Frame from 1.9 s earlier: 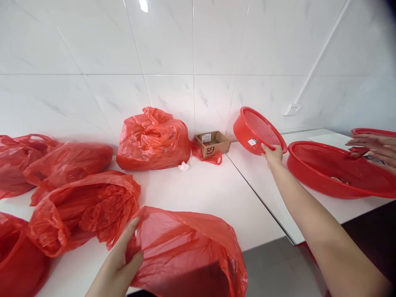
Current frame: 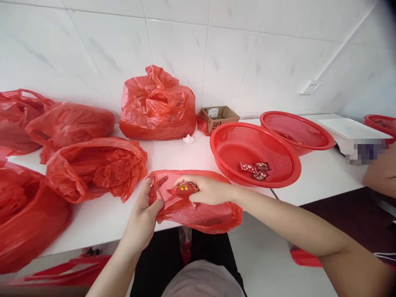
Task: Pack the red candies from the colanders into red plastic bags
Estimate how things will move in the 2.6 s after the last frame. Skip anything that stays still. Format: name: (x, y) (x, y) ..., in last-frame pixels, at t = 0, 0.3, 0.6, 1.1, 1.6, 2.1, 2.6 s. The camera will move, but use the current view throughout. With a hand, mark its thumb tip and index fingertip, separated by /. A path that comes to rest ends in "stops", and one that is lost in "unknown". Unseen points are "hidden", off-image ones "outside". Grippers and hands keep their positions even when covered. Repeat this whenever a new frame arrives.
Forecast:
red plastic bag: (195, 204) (183, 204) (186, 205) (187, 204) (188, 203) stops
handful of red and yellow candies: (184, 189) (193, 192) (195, 197) stops
handful of red wrapped candies: (254, 168) (254, 168) (252, 170) (251, 171) (251, 173) (252, 172) (194, 189)
left hand: (168, 198)/(159, 174) (156, 212)/(143, 183) (157, 211)/(145, 182) unknown
right hand: (195, 197)/(177, 186) (208, 193)/(187, 180) (221, 169)/(207, 161) (256, 174)/(253, 167) (246, 176)/(244, 171) (251, 174)/(246, 168) (192, 188)/(187, 175)

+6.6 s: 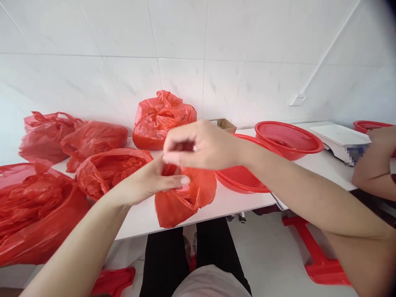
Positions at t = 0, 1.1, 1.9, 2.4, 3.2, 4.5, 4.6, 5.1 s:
red plastic bag: (184, 194) (181, 191) (185, 175) (190, 206) (175, 198) (185, 197) (184, 200) (191, 201)
right hand: (168, 151)/(177, 159) (176, 156)/(168, 157) (206, 136)/(206, 141) (180, 149)/(178, 144) unknown

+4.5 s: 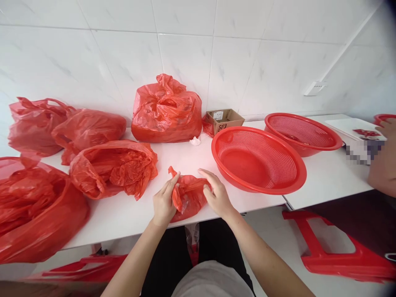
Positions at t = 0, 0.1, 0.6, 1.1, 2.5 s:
red plastic bag: (189, 196) (187, 199) (194, 198) (188, 193) (177, 203)
left hand: (176, 188)/(179, 173) (179, 190)/(182, 175) (181, 191)/(186, 177) (182, 183)/(183, 176) (169, 179)/(175, 178)
right hand: (205, 186)/(196, 173) (197, 189)/(190, 174) (189, 191)/(188, 180) (196, 170)/(192, 174) (189, 174)/(191, 176)

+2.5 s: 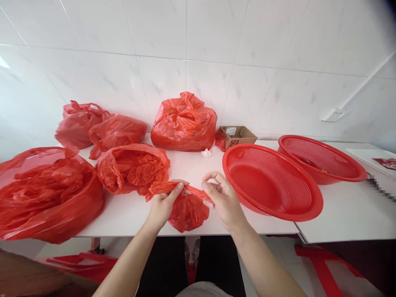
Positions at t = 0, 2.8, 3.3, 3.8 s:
right hand: (203, 183)/(204, 185) (195, 226)/(193, 226) (194, 224)/(192, 226) (197, 209)/(193, 212)

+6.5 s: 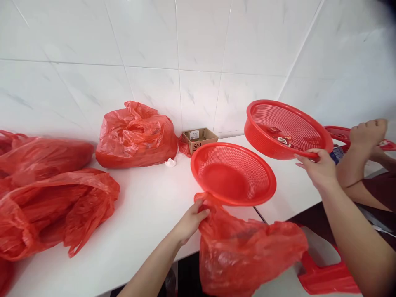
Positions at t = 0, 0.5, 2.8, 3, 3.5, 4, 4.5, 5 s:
red plastic bag: (244, 252) (241, 283) hidden hidden (165, 261) (151, 245) (151, 246) (149, 248)
red plastic colander: (286, 132) (230, 198) (215, 175) stops
dark red and orange wrapped candies: hidden hidden (217, 202) (219, 203) (200, 189) (160, 232) stops
dark red wrapped candy: hidden hidden (210, 185) (210, 185) (210, 185) (210, 185) (221, 175) (217, 170)
left hand: (211, 208)/(212, 195) (201, 245)/(211, 230) unknown
right hand: (294, 155)/(304, 153) (285, 219)/(284, 206) (222, 211)/(212, 200) (224, 209)/(216, 203) (191, 204)/(192, 200) (161, 228)/(159, 212) (224, 186)/(219, 171) (220, 173)/(216, 169)

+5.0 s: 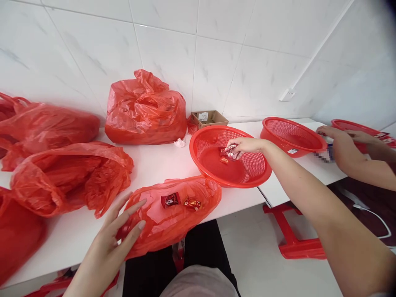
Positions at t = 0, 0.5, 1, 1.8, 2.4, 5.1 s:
dark red wrapped candy: (231, 152) (199, 160) (158, 212) (158, 212) (158, 212) hidden
red and white wrapped candy: hidden (216, 172) (216, 172) (214, 172) (178, 194) (152, 224)
left hand: (143, 223)/(145, 201) (148, 211)/(142, 190) (145, 214)/(137, 192) (144, 214)/(136, 193) (145, 211)/(136, 190) (98, 228)/(98, 236)
right hand: (233, 155)/(229, 152) (198, 160)/(193, 161) (215, 167)/(213, 150) (215, 178)/(219, 175) (187, 202)/(195, 193) (210, 205)/(211, 205)

